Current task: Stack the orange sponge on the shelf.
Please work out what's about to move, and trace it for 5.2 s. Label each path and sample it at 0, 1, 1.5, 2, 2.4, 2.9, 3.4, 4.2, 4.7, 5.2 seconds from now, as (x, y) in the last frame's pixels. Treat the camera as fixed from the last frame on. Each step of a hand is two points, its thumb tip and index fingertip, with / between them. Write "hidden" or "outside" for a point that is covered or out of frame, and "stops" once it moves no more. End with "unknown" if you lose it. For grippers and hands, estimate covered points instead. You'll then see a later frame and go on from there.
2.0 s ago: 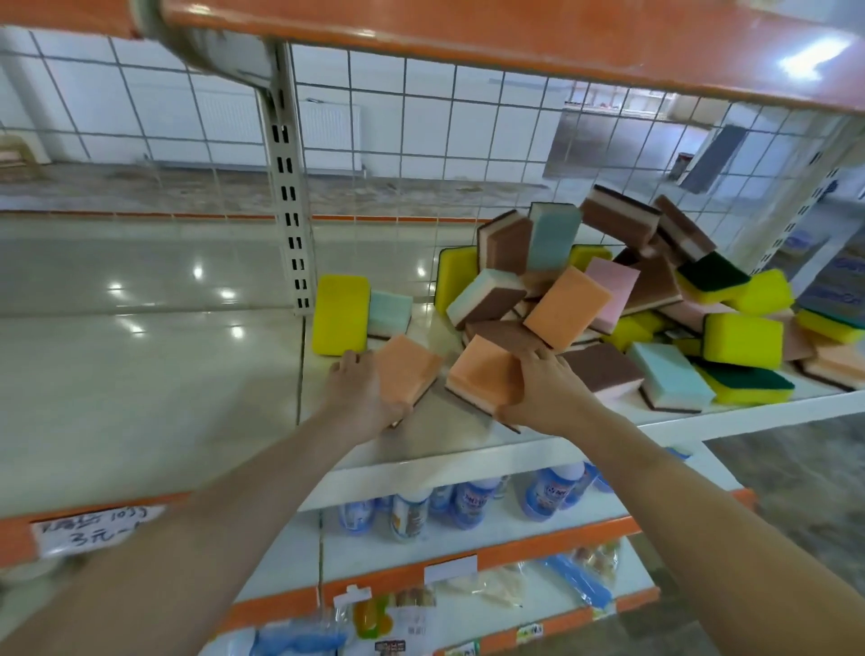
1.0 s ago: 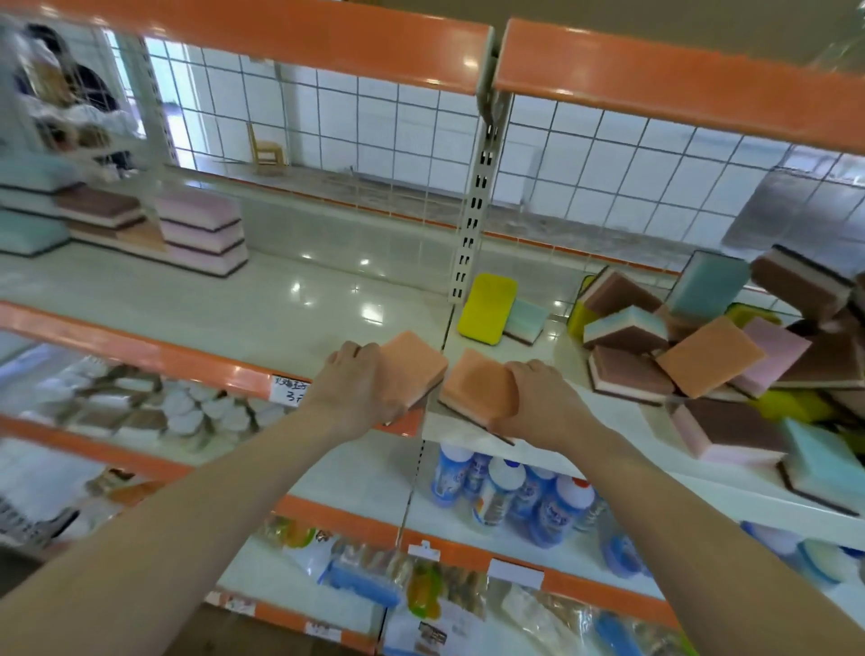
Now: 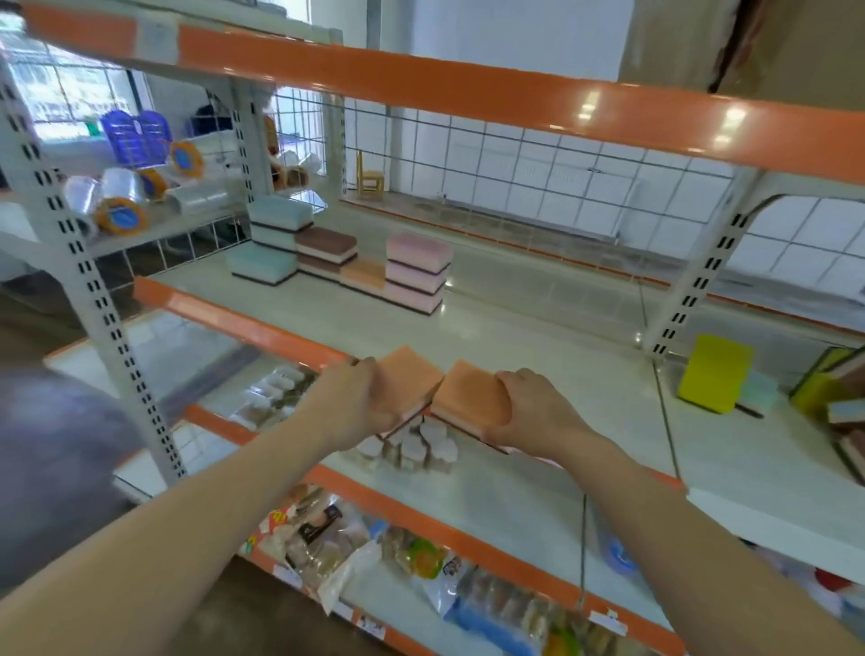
orange sponge: (404, 383) (285, 314) (287, 277) (298, 241) (317, 233) (336, 234) (359, 238) (381, 248) (376, 251) (370, 254)
orange sponge: (472, 399) (358, 322) (346, 303) stops
stack of three pink sponges: (418, 272) (418, 272) (418, 272) (418, 272) (418, 272) (418, 268) (434, 270) (439, 270) (436, 268) (431, 265)
left hand: (400, 412)/(373, 372) (282, 337)/(255, 310) (286, 296)/(261, 265) (293, 261)/(280, 228) (310, 249)/(308, 209) (327, 250)/(331, 207) (349, 254)/(357, 215) (371, 261)/(386, 224) unknown
right hand: (480, 428)/(491, 379) (360, 337)/(375, 304) (349, 316)/(358, 285) (336, 303)/(351, 279) (361, 276)/(373, 273) (385, 266)/(409, 236) (409, 265)/(429, 241) (416, 266)/(434, 243) (412, 265)/(432, 239) (411, 263)/(426, 237)

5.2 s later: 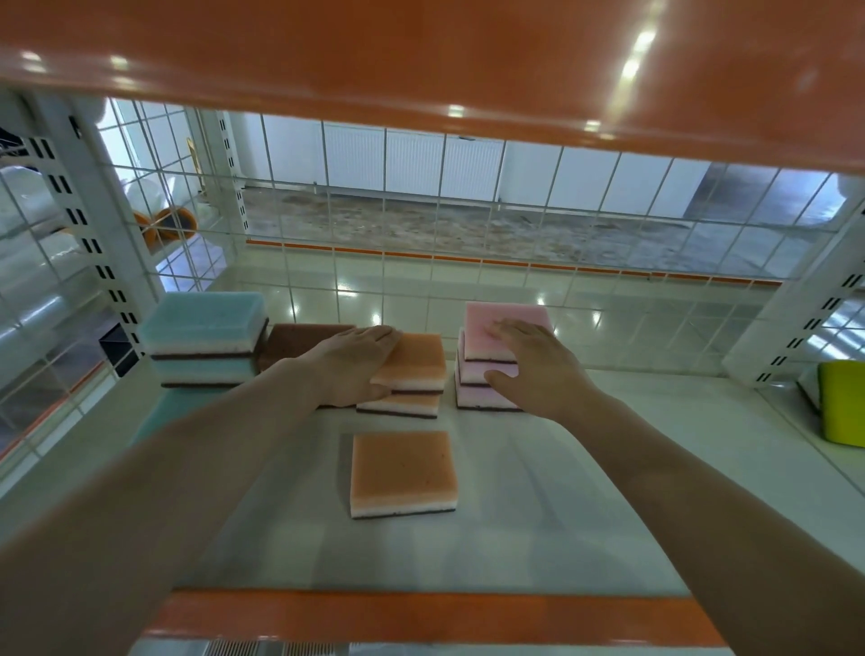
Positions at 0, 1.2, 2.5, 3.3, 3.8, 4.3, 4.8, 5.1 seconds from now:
orange sponge: (404, 363) (388, 360) (385, 354) (377, 355) (388, 371) stops
left hand: (394, 383)/(403, 322) (346, 391)/(349, 331) (339, 391)/(351, 333) (342, 391)/(350, 333) (335, 387)/(341, 335) (324, 423)/(339, 390) (335, 461)/(339, 421) (329, 474)/(336, 431)
right hand: (484, 364)/(486, 314) (397, 377)/(393, 328) (392, 372)/(399, 329) (395, 368)/(383, 332) (395, 376)/(383, 329) (409, 407)/(394, 356) (404, 454)/(395, 399) (400, 485)/(389, 419)

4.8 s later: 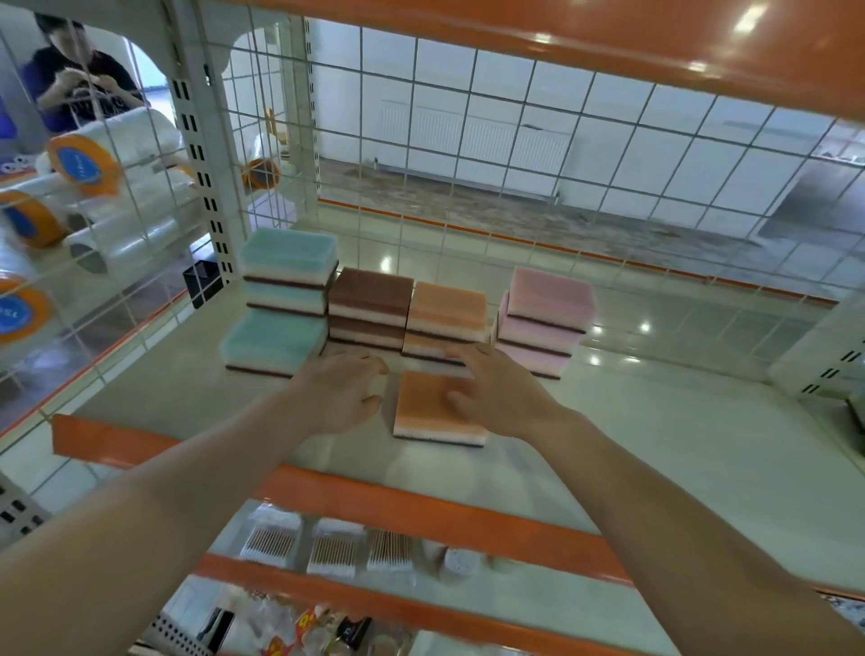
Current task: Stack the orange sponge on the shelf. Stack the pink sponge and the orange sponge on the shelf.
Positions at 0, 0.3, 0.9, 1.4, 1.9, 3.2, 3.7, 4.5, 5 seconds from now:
orange sponge: (439, 408) (437, 407) (438, 408) (449, 328) (455, 284) (451, 292) (449, 286) stops
left hand: (384, 387)/(391, 356) (378, 397)/(387, 364) (366, 378)/(376, 344) (358, 346)/(369, 312) (377, 329)/(386, 283) (388, 325)/(394, 278) (378, 344)/(393, 303) (429, 402)/(445, 368) (521, 418)/(527, 397)
right hand: (445, 389)/(443, 343) (439, 414)/(436, 359) (443, 429)/(432, 368) (451, 356)/(447, 298) (460, 304)/(459, 254) (454, 299)/(449, 258) (458, 308)/(455, 273) (516, 382)/(509, 353) (631, 455)/(623, 428)

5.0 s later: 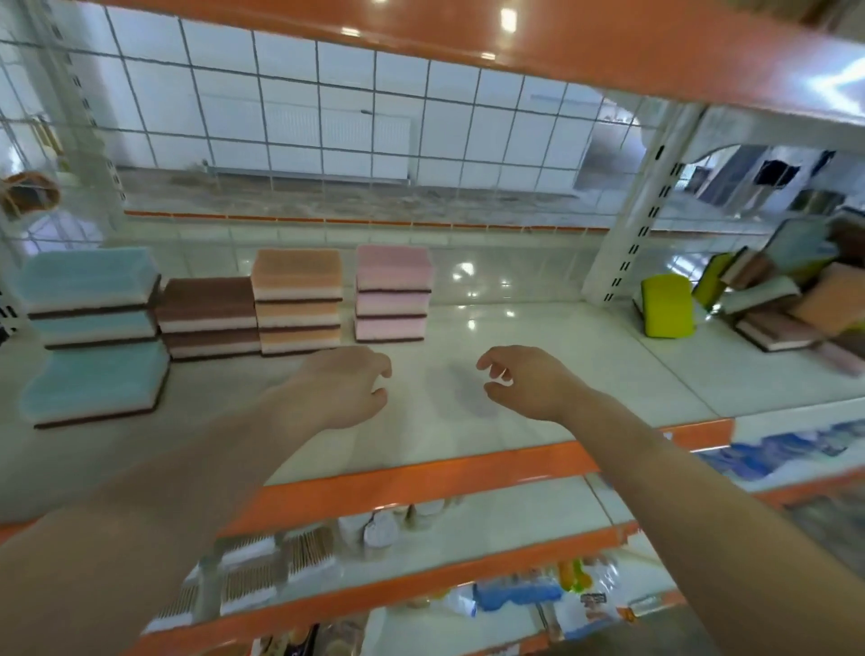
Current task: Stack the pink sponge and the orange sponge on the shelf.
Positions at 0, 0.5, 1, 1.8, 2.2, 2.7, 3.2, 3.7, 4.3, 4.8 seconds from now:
left hand: (387, 380)/(391, 361) (524, 384)/(522, 365) (646, 404)/(639, 381) (749, 365)/(743, 344) (772, 345)/(761, 329) (812, 341)/(802, 323) (852, 327)/(833, 301) (860, 315)/(851, 270) outside/(846, 263) outside/(850, 261)
right hand: (483, 382)/(475, 363) (618, 400)/(603, 377) (764, 438)/(738, 411) outside outside outside outside outside outside outside

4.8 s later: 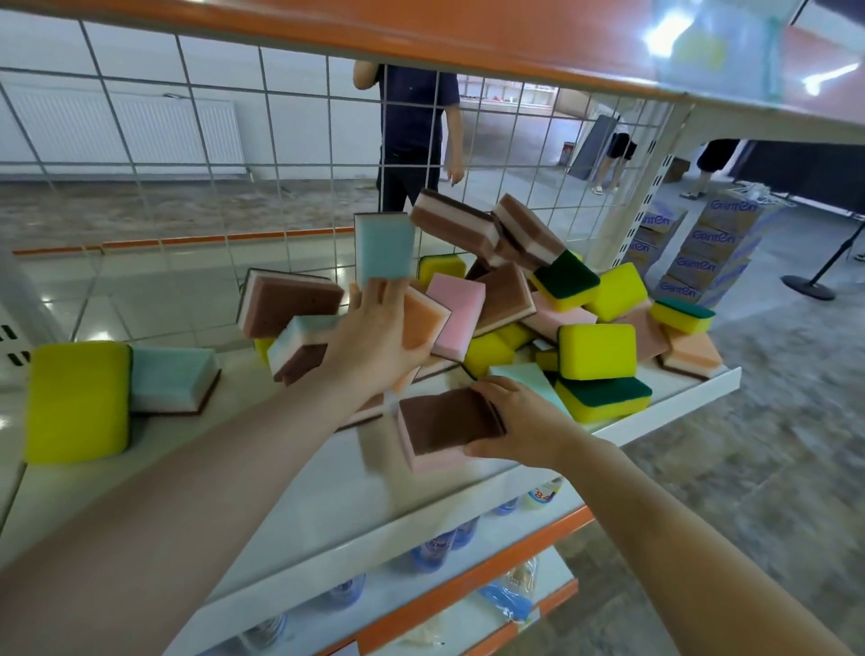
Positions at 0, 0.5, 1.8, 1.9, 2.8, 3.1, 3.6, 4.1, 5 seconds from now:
orange sponge: (415, 329) (394, 330) (17, 581) outside outside outside hidden hidden hidden
pink sponge with brown scouring pad: (447, 426) (434, 433) (224, 563) (193, 578) outside outside outside outside outside
left hand: (431, 342)/(403, 278) (418, 333)/(358, 253) (46, 603)/(29, 471) outside outside outside unknown
right hand: (458, 446)/(463, 375) (439, 460)/(450, 383) (202, 627)/(270, 501) (167, 649)/(244, 514) outside outside outside unknown

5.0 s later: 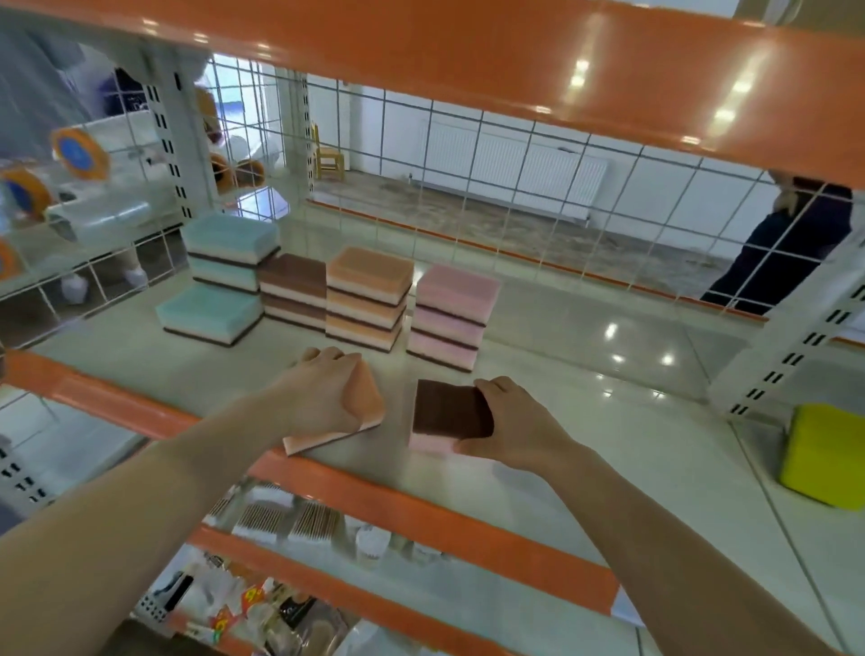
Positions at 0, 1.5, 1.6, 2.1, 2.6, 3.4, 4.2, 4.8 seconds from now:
orange sponge: (345, 406) (307, 336) (309, 332) (308, 322) (297, 321) stops
pink sponge with brown scouring pad: (450, 417) (429, 404) (431, 404) (430, 403) (442, 408) (442, 384) (427, 377) (438, 377)
left hand: (366, 413)/(360, 354) (335, 378)/(350, 347) (336, 376)/(350, 347) (343, 373)/(361, 334) (378, 376)/(400, 345) (416, 402)/(433, 343) (419, 365)/(406, 333) (425, 362)/(412, 331)
right hand: (449, 444)/(467, 390) (404, 409)/(421, 365) (406, 411)/(422, 368) (407, 413)/(423, 368) (439, 431)/(457, 374) (451, 402)/(467, 367) (450, 420)/(463, 345) (464, 415)/(470, 347)

